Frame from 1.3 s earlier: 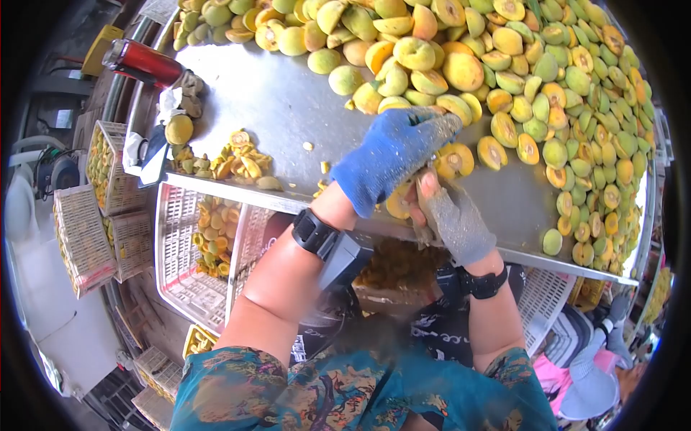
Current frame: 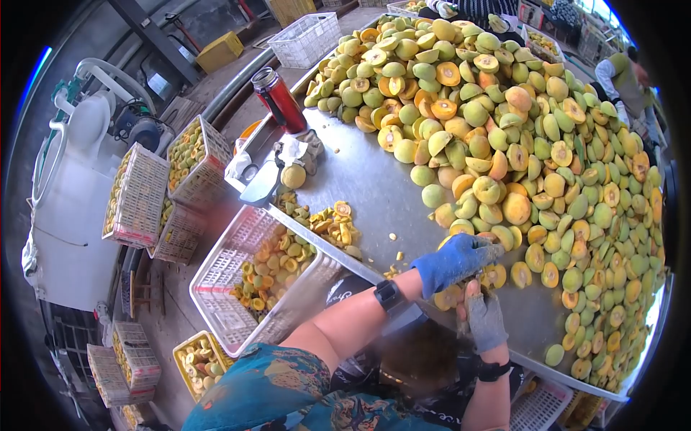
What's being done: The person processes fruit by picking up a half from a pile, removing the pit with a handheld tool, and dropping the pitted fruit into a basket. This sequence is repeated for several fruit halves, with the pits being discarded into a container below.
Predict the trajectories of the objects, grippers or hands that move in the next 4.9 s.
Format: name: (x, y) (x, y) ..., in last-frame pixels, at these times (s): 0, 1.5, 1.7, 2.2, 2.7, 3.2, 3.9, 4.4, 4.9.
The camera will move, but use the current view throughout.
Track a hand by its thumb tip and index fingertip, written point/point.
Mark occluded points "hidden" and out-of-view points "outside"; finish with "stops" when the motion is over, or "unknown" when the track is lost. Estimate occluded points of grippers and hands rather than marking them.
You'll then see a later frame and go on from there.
metal pitting tool with wrapped handle: (471, 284) hidden hidden (467, 283) (438, 326) (417, 389) hidden hidden (458, 388)
yellow-green peach half: hidden hidden (480, 276) (490, 260) (476, 242) (448, 251) (469, 278) (455, 270) (455, 275)
left hand: (497, 254)/(495, 254) (497, 257)/(497, 269) (488, 255)/(491, 263) (486, 238)/(500, 237) (488, 261)/(483, 221) (455, 261)/(460, 238) (474, 281)/(487, 258) (466, 264)/(472, 255) (468, 271)/(471, 260)
right hand: (472, 281)/(462, 301) (466, 285)/(456, 306) (461, 287)/(451, 303) (457, 297)/(446, 304) (450, 335)/(445, 321) (424, 399)/(416, 393) (445, 404)/(429, 392) (467, 410)/(432, 411) (466, 396)/(436, 401)

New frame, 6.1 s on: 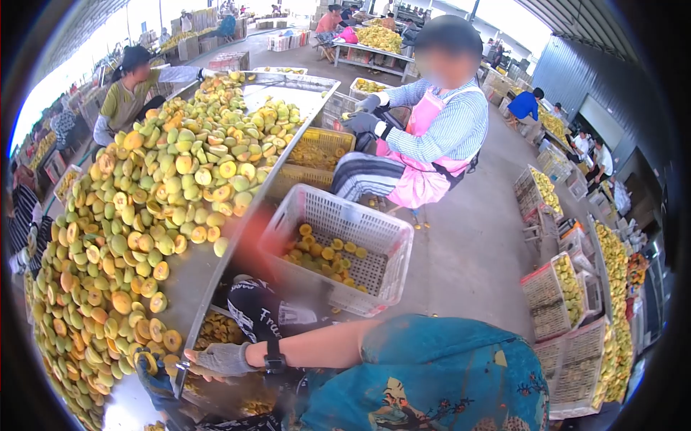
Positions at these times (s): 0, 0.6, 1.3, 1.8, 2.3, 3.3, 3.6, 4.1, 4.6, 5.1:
yellow-green peach half: (146, 361) (138, 399) (178, 416) (182, 406) hidden hidden hidden hidden hidden hidden
left hand: (142, 358)/(140, 349) (135, 396)/(130, 381) (180, 421)/(174, 408) (199, 409)/(183, 397) (192, 401)/(182, 397) (186, 328)/(168, 330) (188, 326)/(170, 326) (184, 335)/(162, 333) (193, 329)/(174, 322) (202, 325)/(189, 315)
right hand: (183, 356)/(213, 378) (182, 358)/(210, 393) (198, 377)/(218, 404) (199, 359)/(220, 390) (195, 373)/(218, 396) (200, 328)/(209, 349) (203, 329)/(210, 353) (199, 333)/(213, 362) (194, 352)/(210, 373) (211, 364)/(209, 376)

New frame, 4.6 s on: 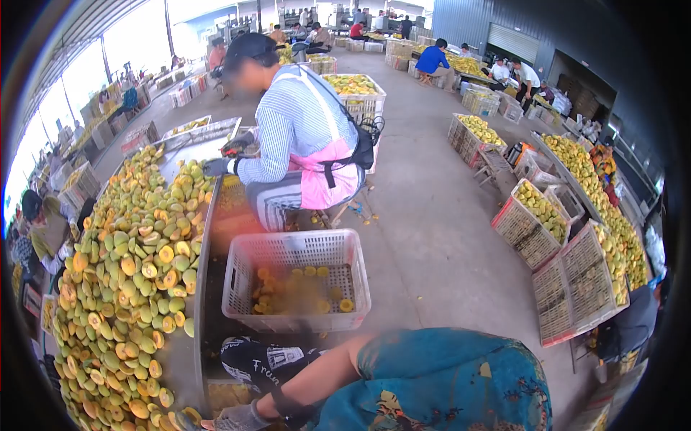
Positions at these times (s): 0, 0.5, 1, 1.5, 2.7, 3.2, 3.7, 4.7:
left hand: (197, 412)/(181, 411) (201, 406)/(188, 401) (206, 426)/(197, 418) outside outside outside outside outside

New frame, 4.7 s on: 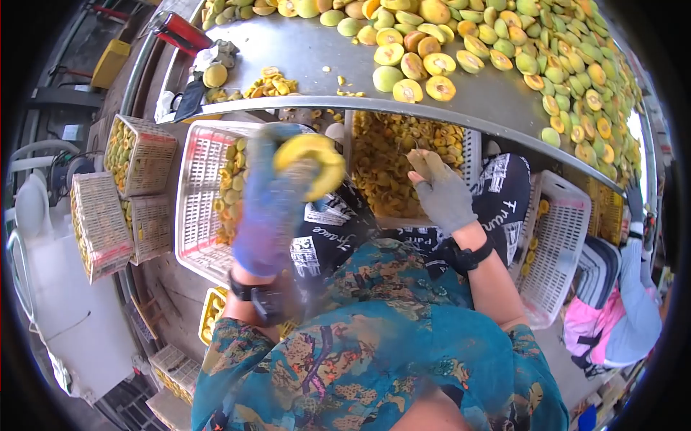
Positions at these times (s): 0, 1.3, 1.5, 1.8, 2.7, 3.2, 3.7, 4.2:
metal pitting tool with wrapped handle: (419, 162) (426, 146) (413, 163) (413, 177) (408, 192) (409, 193) (413, 186) (422, 163)
green peach half: (388, 79) (393, 118) (398, 142) (396, 157) (405, 169) (415, 165) (420, 163) (407, 116)
left hand: (299, 163)/(289, 136) (376, 90)/(400, 84) (379, 123)/(401, 103) (380, 146)/(398, 119) (377, 121)/(417, 145) (423, 126)/(429, 156) (436, 141)/(429, 157) (391, 89)/(422, 99)
right hand: (417, 174)/(426, 155) (418, 175)/(434, 152) (404, 190)/(423, 165) (400, 205)/(426, 179) (397, 219)/(404, 193) (400, 213)/(404, 191) (399, 214)/(399, 211) (419, 176)/(406, 179)

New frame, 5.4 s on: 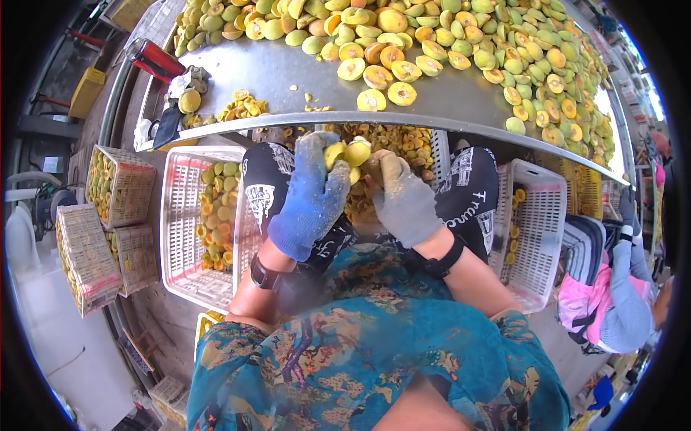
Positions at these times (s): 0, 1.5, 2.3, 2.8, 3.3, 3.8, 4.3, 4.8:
metal pitting tool with wrapped handle: (370, 162) (398, 148) (382, 185) (383, 197) (381, 193) (383, 191) (391, 187) (406, 148)
orange peach half: (371, 101) (383, 123) (383, 161) (392, 174) (390, 164) (394, 160) (407, 163) (379, 135)
left hand: (341, 168)/(335, 145) (394, 113)/(384, 94) (350, 123)/(387, 133) (358, 120)/(408, 158) (376, 123)/(400, 155) (382, 131)/(395, 150) (406, 127)/(412, 160) (365, 117)/(379, 114)
right hand: (377, 177)/(386, 157) (392, 172)/(407, 142) (370, 215)/(371, 193) (371, 225)/(372, 208) (367, 212)/(364, 208) (368, 204)/(366, 194) (388, 210)/(383, 220) (410, 156)/(381, 174)

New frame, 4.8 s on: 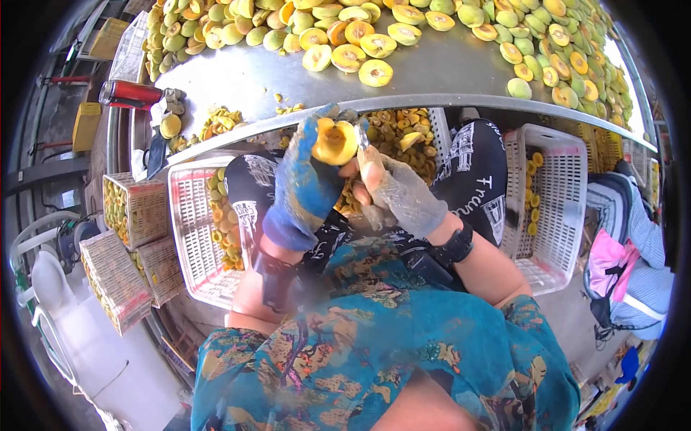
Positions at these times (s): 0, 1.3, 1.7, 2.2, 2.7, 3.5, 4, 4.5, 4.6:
metal pitting tool with wrapped handle: (366, 151) (377, 149) (376, 151) (375, 153) (372, 155) (350, 208) (348, 231) (367, 146) (364, 152)
orange peach half: (334, 141) (202, 167) hidden hidden hidden hidden hidden hidden hidden
yellow-orange peach half: (316, 58) (316, 58) (316, 58) (302, 71) (324, 90) (296, 202) (308, 194) (308, 159) (322, 162)
left hand: (314, 124)/(337, 111) (205, 167)/(189, 151) (245, 94)/(250, 61) (297, 84)/(301, 48) (284, 67)/(331, 62) (280, 182)/(307, 159) (295, 149)/(331, 166) (308, 155)/(308, 134) (325, 168)/(314, 141)
right hand: (366, 163)/(345, 184) (372, 164)/(388, 155) (370, 182)/(366, 170) (375, 174)/(379, 167) (359, 180)/(370, 154) (332, 227)/(345, 214) (365, 259)/(357, 275) (362, 168)/(375, 151) (359, 173)/(374, 149)

